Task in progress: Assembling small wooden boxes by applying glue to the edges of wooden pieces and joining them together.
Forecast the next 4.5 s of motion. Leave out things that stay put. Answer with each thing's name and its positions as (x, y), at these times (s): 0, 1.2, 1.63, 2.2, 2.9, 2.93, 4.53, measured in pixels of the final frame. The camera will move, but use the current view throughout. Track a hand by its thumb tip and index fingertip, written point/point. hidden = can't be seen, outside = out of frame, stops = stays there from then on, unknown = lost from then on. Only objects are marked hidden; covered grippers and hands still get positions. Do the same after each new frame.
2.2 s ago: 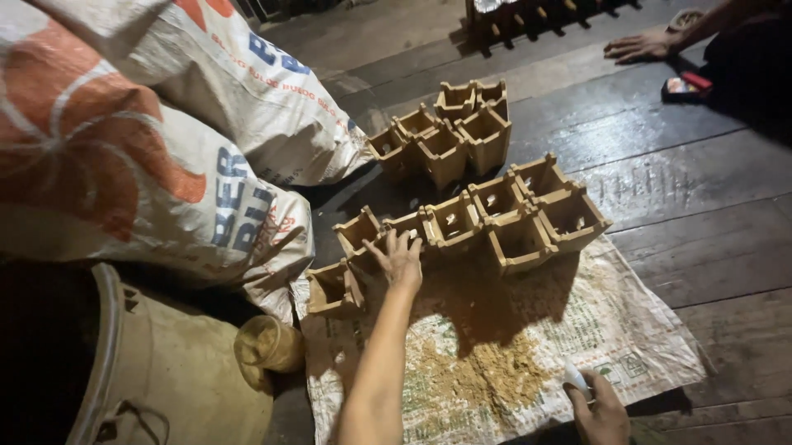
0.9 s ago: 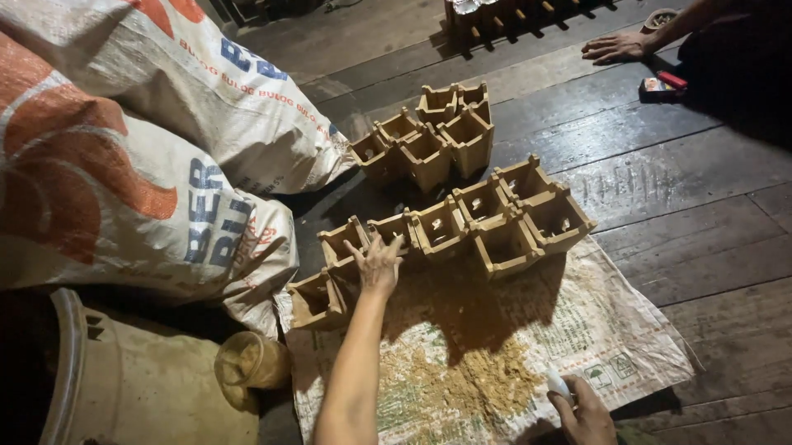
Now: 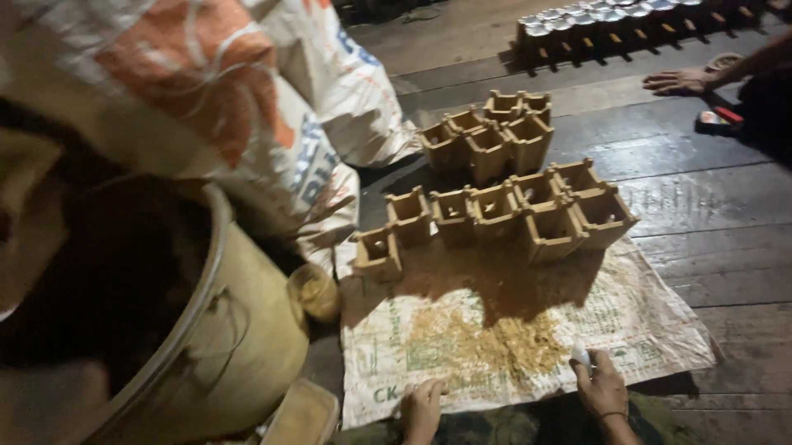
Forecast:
small open wooden box: (410, 216) (410, 216) (410, 216) (410, 216) (414, 213) (414, 213) (441, 291)
small white glue bottle: (580, 357) (622, 361) (650, 372) (644, 324) (656, 344) (653, 345) (625, 347)
left hand: (440, 382)/(445, 386) (517, 431)/(516, 415) (571, 391)/(575, 395) (562, 439)/(567, 430) (414, 242)/(407, 216) (414, 242)/(407, 214) (411, 310)/(410, 305)
right hand: (573, 362)/(583, 357) (610, 370)/(624, 360) (633, 376)/(652, 365) (634, 334)/(647, 319) (644, 347)/(665, 352) (643, 351)/(666, 357) outside

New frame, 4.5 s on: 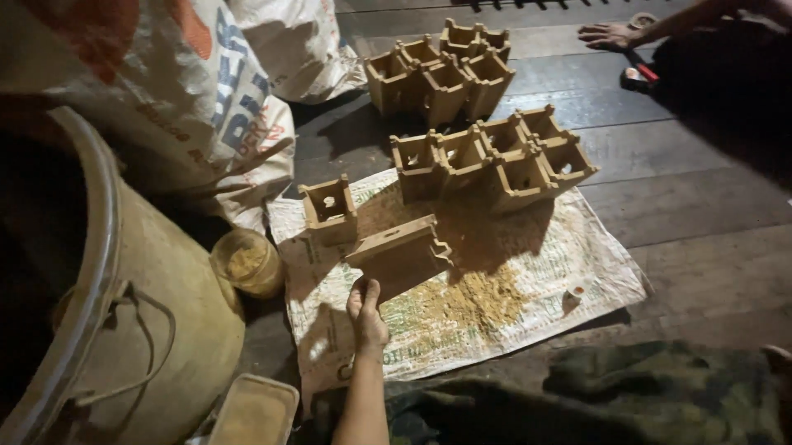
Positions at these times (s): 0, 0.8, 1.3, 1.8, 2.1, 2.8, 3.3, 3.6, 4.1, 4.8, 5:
small open wooden box: (401, 257) (391, 265) (389, 265) (398, 265) (409, 278) (444, 279) (431, 297) (451, 296) (459, 311) stops
left hand: (373, 283)/(371, 277) (377, 287)/(376, 282) (372, 282)/(373, 280) (380, 283)/(380, 279) (383, 303)/(379, 297) (413, 300)/(383, 305) (401, 321)/(379, 322) (420, 318)/(413, 308) (420, 333)/(416, 323) (445, 340)/(410, 322) (448, 342)/(400, 324)
right hand: (771, 330)/(745, 330) (610, 354)/(603, 342) (603, 309)/(615, 315) (560, 437)/(536, 427) outside (506, 413)/(501, 372) (508, 311)/(504, 301) (490, 299)/(486, 288) (503, 294)/(503, 288) (491, 297)/(491, 281) (497, 297)/(495, 287)

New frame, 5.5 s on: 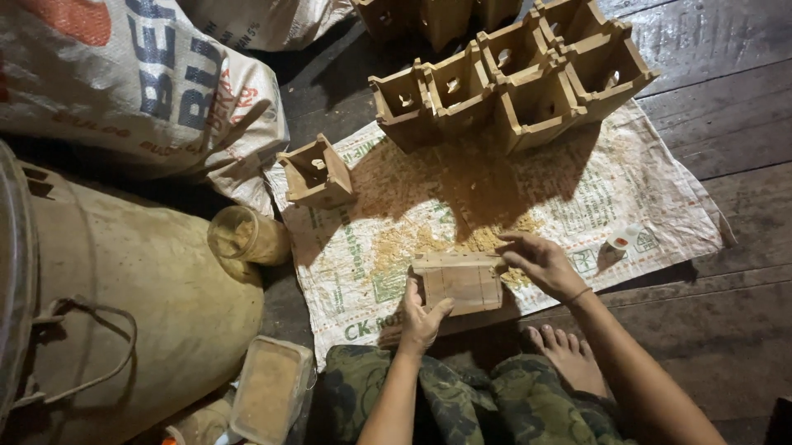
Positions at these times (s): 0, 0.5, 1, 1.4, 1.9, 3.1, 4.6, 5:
left hand: (441, 309)/(423, 287) (445, 310)/(425, 289) (445, 306)/(423, 287) (452, 315)/(425, 289) (458, 309)/(418, 283) (439, 305)/(418, 283) (458, 297)/(424, 275) (458, 298)/(418, 278)
right hand: (499, 262)/(494, 240) (490, 271)/(491, 245) (489, 257)/(491, 241) (527, 264)/(527, 255) (495, 263)/(501, 258) (522, 261)/(523, 255) (465, 292)/(465, 266) (469, 295)/(474, 261)

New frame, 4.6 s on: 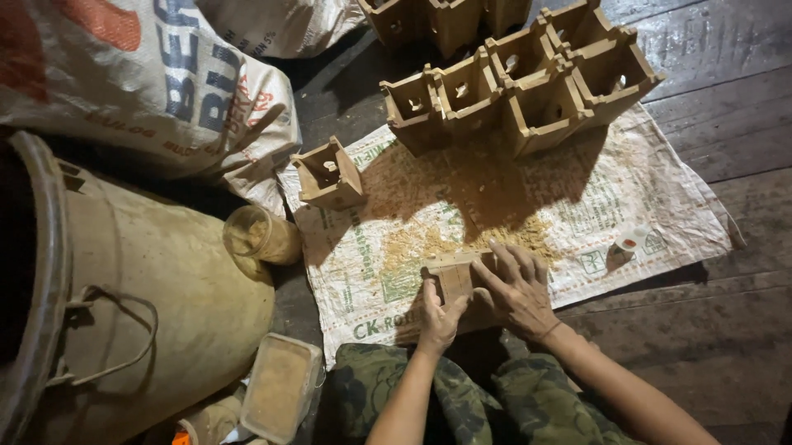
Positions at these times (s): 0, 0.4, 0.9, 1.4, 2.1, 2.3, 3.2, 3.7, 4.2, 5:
left hand: (467, 296)/(433, 274) (466, 297)/(427, 278) (466, 298)/(434, 277) (465, 301)/(434, 279) (468, 298)/(430, 279) (469, 297)/(429, 278) (473, 303)/(428, 276) (479, 312)/(439, 282) (467, 310)/(451, 282) (471, 302)/(456, 286)
right hand: (474, 289)/(474, 263) (478, 292)/(483, 259) (467, 294)/(466, 266) (465, 298)/(464, 267) (487, 288)/(483, 265) (492, 280)/(491, 264) (533, 262)/(530, 250) (501, 245)/(510, 251) (454, 284)/(452, 263) (453, 295)/(450, 268)

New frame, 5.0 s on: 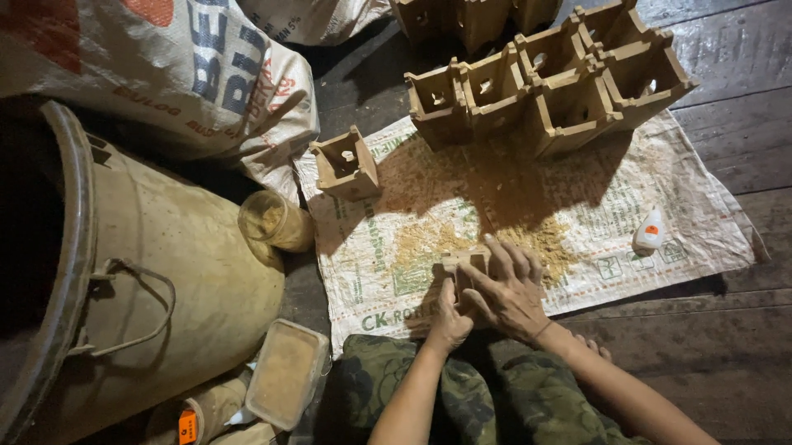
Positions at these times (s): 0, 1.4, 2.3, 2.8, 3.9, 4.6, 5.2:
left hand: (483, 300)/(468, 283) (473, 309)/(465, 272) (493, 307)/(451, 271) (474, 314)/(450, 282) (488, 309)/(445, 276) (490, 309)/(447, 277) (482, 310)/(446, 274)
right hand: (466, 291)/(465, 264) (449, 299)/(446, 270) (479, 289)/(478, 258) (475, 293)/(473, 275) (488, 288)/(484, 266) (509, 284)/(511, 273) (480, 293)/(474, 270)

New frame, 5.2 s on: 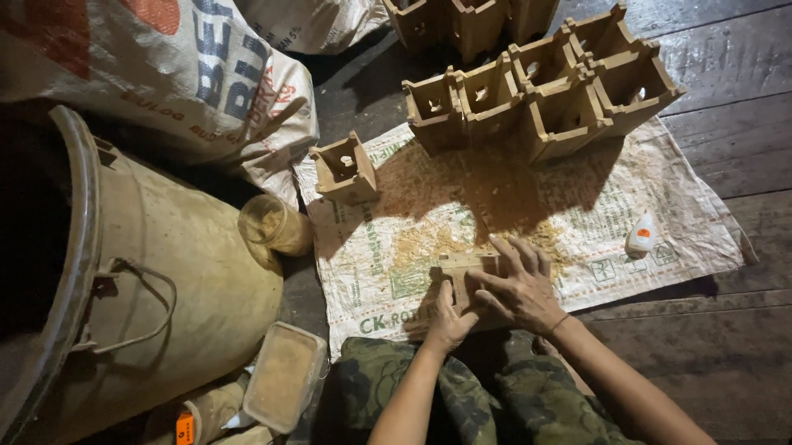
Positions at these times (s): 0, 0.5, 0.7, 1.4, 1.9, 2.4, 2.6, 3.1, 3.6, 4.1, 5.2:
small white glue bottle: (641, 236) (641, 236) (641, 236) (641, 236) (641, 236) (641, 236) (641, 236) (641, 236) (641, 236) (641, 233) (557, 312)
left hand: (480, 312)/(444, 277) (475, 309)/(461, 286) (470, 314)/(460, 298) (488, 312)/(443, 283) (489, 309)/(444, 280) (490, 309)/(444, 279) (491, 309)/(446, 280) (489, 309)/(444, 280) (487, 310)/(448, 279) (483, 302)/(440, 276) (490, 309)/(449, 288)
right hand: (477, 294)/(472, 272) (465, 298)/(459, 272) (451, 303)/(448, 273) (553, 269)/(553, 266) (554, 262)/(552, 258) (534, 258)/(530, 250) (527, 263)/(529, 245) (512, 286)/(510, 272) (490, 287)/(486, 267) (641, 236)/(673, 225) (555, 324)/(562, 305)

